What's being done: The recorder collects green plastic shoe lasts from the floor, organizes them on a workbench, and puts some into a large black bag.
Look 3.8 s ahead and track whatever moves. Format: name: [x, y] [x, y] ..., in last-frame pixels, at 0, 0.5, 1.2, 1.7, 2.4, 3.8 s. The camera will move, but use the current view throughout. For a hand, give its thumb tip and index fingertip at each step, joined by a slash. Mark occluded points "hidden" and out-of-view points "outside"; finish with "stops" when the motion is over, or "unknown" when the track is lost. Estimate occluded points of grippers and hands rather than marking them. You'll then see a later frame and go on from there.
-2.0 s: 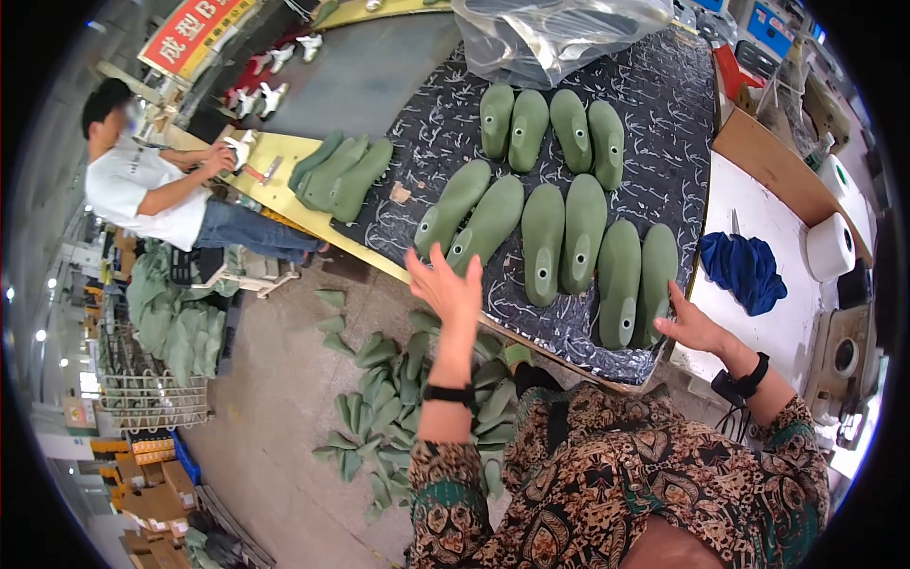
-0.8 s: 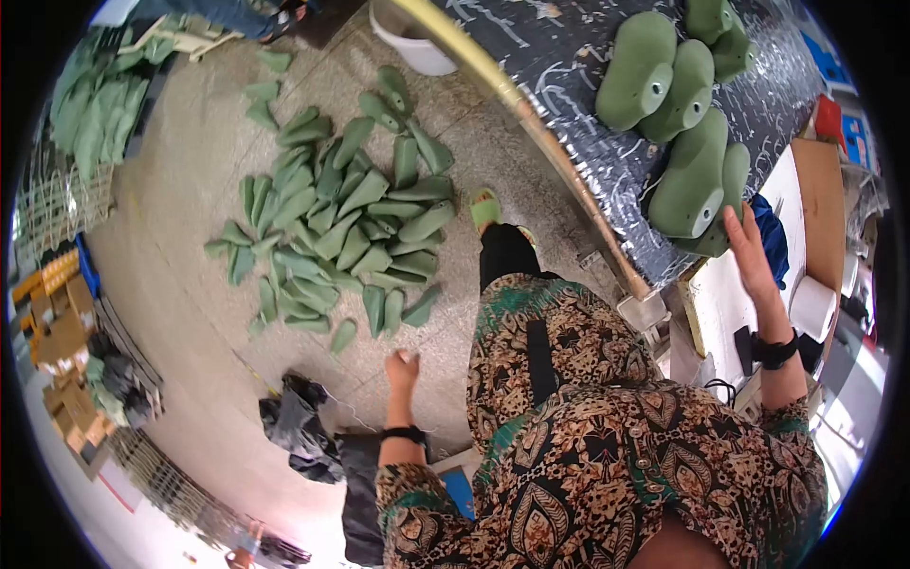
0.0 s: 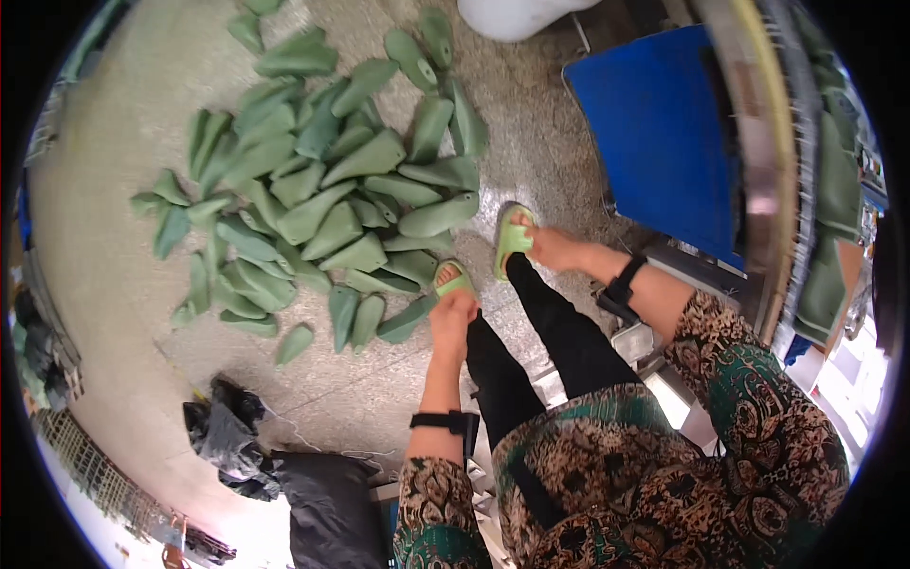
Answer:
green shoe last: [438, 216] [435, 231] [446, 301] [529, 221] [773, 30] hidden
green shoe last: [466, 122] [469, 134] [540, 232] [822, 221] [809, 77] hidden
green shoe last: [402, 189] [402, 189] [402, 189] [402, 189] [402, 189] [445, 195]
green shoe last: [444, 172] [444, 172] [444, 172] [444, 172] [444, 172] [490, 169]
left hand: [469, 290]/[472, 296] [445, 201]/[452, 226] [463, 315]/[465, 308] [556, 280]/[542, 215] [796, 50]/[780, 28] [457, 202]/[454, 200]
right hand: [530, 256]/[530, 243] [470, 138]/[478, 119] [536, 230]/[526, 243] [802, 211]/[720, 170] [818, 94]/[814, 77] [490, 178]/[493, 157]

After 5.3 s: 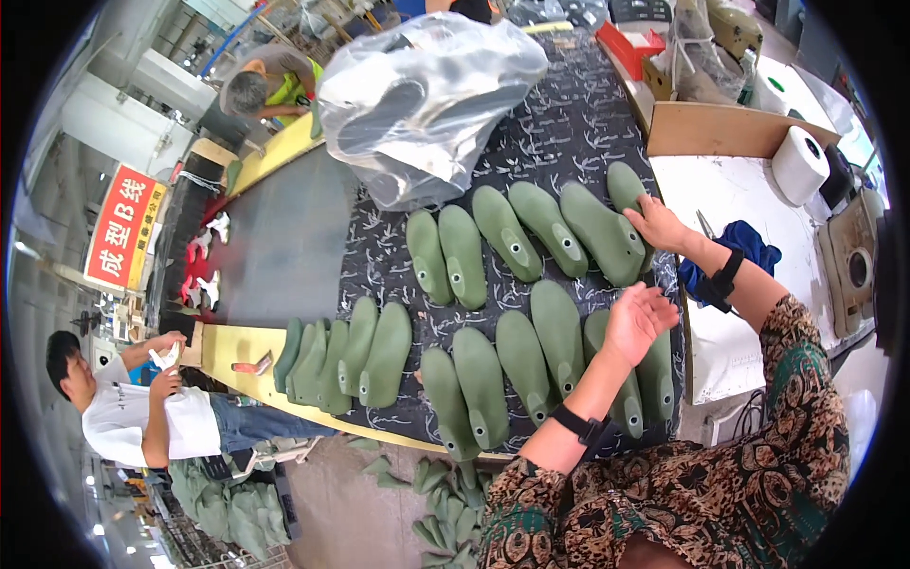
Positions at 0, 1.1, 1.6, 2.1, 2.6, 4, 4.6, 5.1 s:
green shoe last: [630, 206] [579, 244] stops
dark teal shoe last: [455, 515] [455, 515] [455, 515] [455, 515] [455, 515] [451, 492] [461, 538] [408, 487]
green shoe last: [478, 501] [478, 501] [478, 501] [478, 501] [478, 501] [488, 489] [448, 512] [410, 455]
left hand: [638, 282]/[658, 285] [547, 527]/[540, 522] [569, 522]/[571, 516] [549, 511]/[552, 508] [514, 522]/[509, 525] [479, 498]/[461, 498] [490, 551]/[489, 544] [437, 511]/[435, 489]
right hand: [631, 215]/[642, 204] [449, 514]/[445, 507] [503, 488]/[489, 490] [497, 478]/[482, 483] [507, 475]/[488, 481] [515, 493]/[513, 473] [458, 514]/[468, 496] [437, 437]/[440, 430]

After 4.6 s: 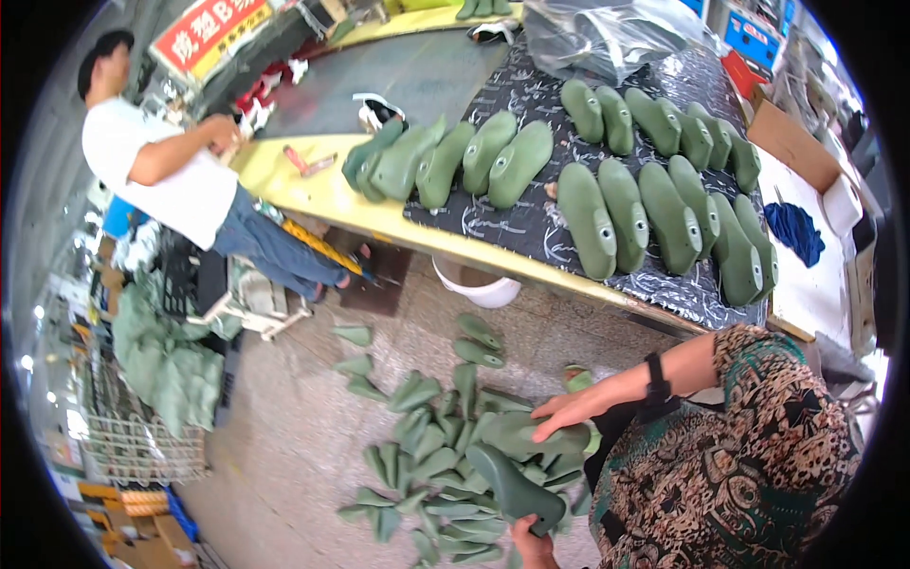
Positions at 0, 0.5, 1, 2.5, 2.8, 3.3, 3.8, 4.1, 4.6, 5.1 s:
green shoe last: [486, 151] [486, 151] [486, 151] [486, 151] [486, 151] [486, 151] [486, 151] [486, 151] [486, 151] [509, 131]
green shoe last: [520, 162] [520, 162] [520, 162] [520, 162] [520, 162] [520, 162] [520, 162] [520, 162] [520, 162] [543, 147]
dark green shoe last: [368, 151] [368, 151] [368, 151] [354, 136] [328, 140] stops
green shoe last: [405, 159] [405, 159] [405, 159] [374, 140] [360, 118] [363, 117] [351, 143] stops
green shoe last: [444, 165] [444, 165] [444, 165] [444, 165] [444, 165] [422, 157] [383, 169] [383, 169] [378, 146] [366, 149]
dark teal shoe last: [515, 488] [586, 324] [579, 105] [515, 69] [514, 70] [519, 69] [512, 64] [513, 66] [529, 68] [520, 73]
green shoe last: [530, 434] [666, 216] [606, 101] [545, 64] [546, 66] [555, 68] [546, 64] [546, 63] [564, 72] [557, 71]
left hand: [530, 519]/[526, 507] [564, 416]/[548, 377] [558, 151]/[559, 158] [370, 172]/[340, 152] [378, 145]/[348, 137] [415, 175]/[400, 163] [334, 164]/[321, 156] [337, 163]/[322, 154] [388, 149]/[366, 138] [532, 182]/[506, 176]
right hand: [537, 443]/[535, 423] [667, 230]/[623, 253] [595, 103]/[579, 127] [544, 106]/[562, 108] [541, 106]/[560, 110] [535, 105]/[556, 110] [532, 107]/[555, 115] [537, 107]/[560, 114] [537, 107]/[557, 114] [531, 101]/[550, 103]

